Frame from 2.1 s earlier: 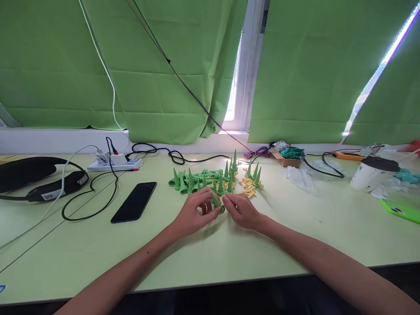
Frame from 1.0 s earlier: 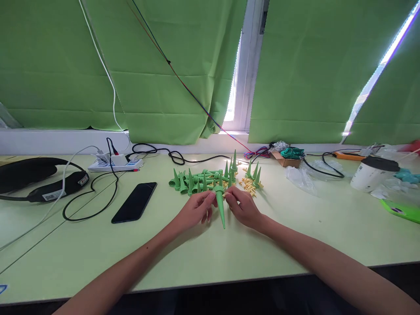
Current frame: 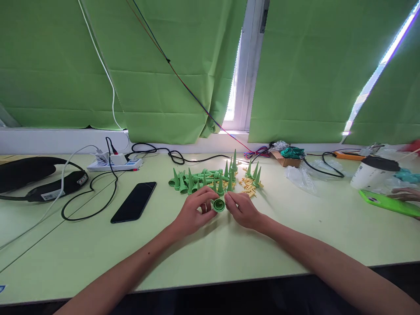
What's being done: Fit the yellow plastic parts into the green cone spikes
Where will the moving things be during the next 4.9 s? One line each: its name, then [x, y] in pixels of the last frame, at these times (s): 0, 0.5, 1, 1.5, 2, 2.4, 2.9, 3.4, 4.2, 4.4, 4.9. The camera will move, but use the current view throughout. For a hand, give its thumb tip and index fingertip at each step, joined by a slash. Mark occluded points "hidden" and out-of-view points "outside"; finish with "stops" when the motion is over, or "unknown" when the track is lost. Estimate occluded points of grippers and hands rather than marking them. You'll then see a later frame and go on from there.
yellow plastic valve body: hidden hidden hidden [222, 198] [221, 197] [221, 197] [220, 198] [221, 204] [219, 209] stops
left hand: [216, 209]/[220, 204] [217, 203]/[215, 201] [217, 194]/[215, 208] [222, 205]/[218, 209] [222, 210]/[225, 208] [220, 201]/[216, 204] [218, 197]/[213, 206] stops
right hand: [225, 196]/[233, 208] [227, 194]/[235, 206] [225, 195]/[230, 205] [223, 198]/[234, 208] [224, 199]/[235, 208] [224, 196]/[234, 206] [221, 200]/[234, 209] [219, 205]/[229, 213] [215, 210]/[222, 213] stops

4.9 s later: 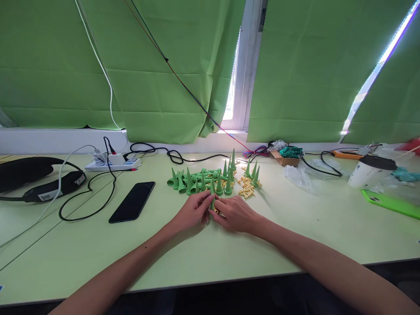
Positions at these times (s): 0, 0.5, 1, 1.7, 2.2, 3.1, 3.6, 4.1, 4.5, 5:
left hand: [215, 196]/[211, 208] [215, 194]/[214, 205] [217, 197]/[211, 207] [217, 196]/[208, 207] [215, 194]/[212, 205] [218, 201]/[211, 205] [221, 213]/[212, 220] [222, 217]/[213, 225] [223, 216]/[211, 224] [218, 207]/[207, 219]
right hand: [211, 211]/[220, 214] [210, 213]/[223, 215] [210, 214]/[222, 216] [210, 214]/[223, 216] [210, 215]/[225, 216] [240, 179]/[242, 183] [237, 189]/[240, 189] [238, 192]/[241, 193] [239, 189]/[241, 192] [228, 192]/[229, 196]

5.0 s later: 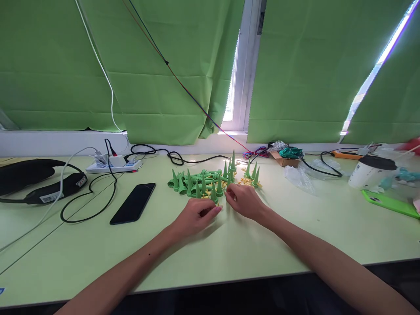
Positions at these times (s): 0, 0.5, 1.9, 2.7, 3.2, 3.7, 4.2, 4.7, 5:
green cone spike: [214, 197] [214, 197] [214, 197] [214, 197] [214, 197] [214, 203] [213, 203] [206, 204] [204, 203]
yellow plastic valve body: [220, 207] [220, 207] [220, 207] [220, 207] [220, 207] [221, 208] [221, 210] [217, 201] [216, 199]
left hand: [219, 208]/[208, 220] [213, 200]/[212, 202] [213, 200]/[214, 203] [211, 198]/[212, 201] [210, 194]/[212, 195] [220, 210]/[211, 214] [220, 211]/[218, 215] [215, 203]/[218, 201] [214, 202]/[217, 199]
right hand: [228, 192]/[230, 197] [223, 201]/[222, 205] [222, 201]/[218, 198] [222, 199]/[220, 200] [223, 197]/[221, 197] stops

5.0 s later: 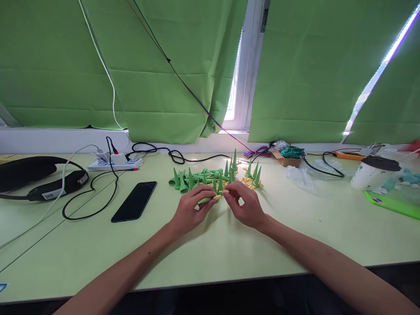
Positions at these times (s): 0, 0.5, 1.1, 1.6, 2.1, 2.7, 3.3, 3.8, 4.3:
right hand: [227, 194]/[224, 194] [226, 195]/[225, 197] [226, 195]/[225, 197] [226, 195]/[225, 197] [224, 197]/[223, 198] [223, 197]/[220, 198] [221, 198]/[220, 199] [221, 197]/[222, 201] [221, 197]/[226, 205]

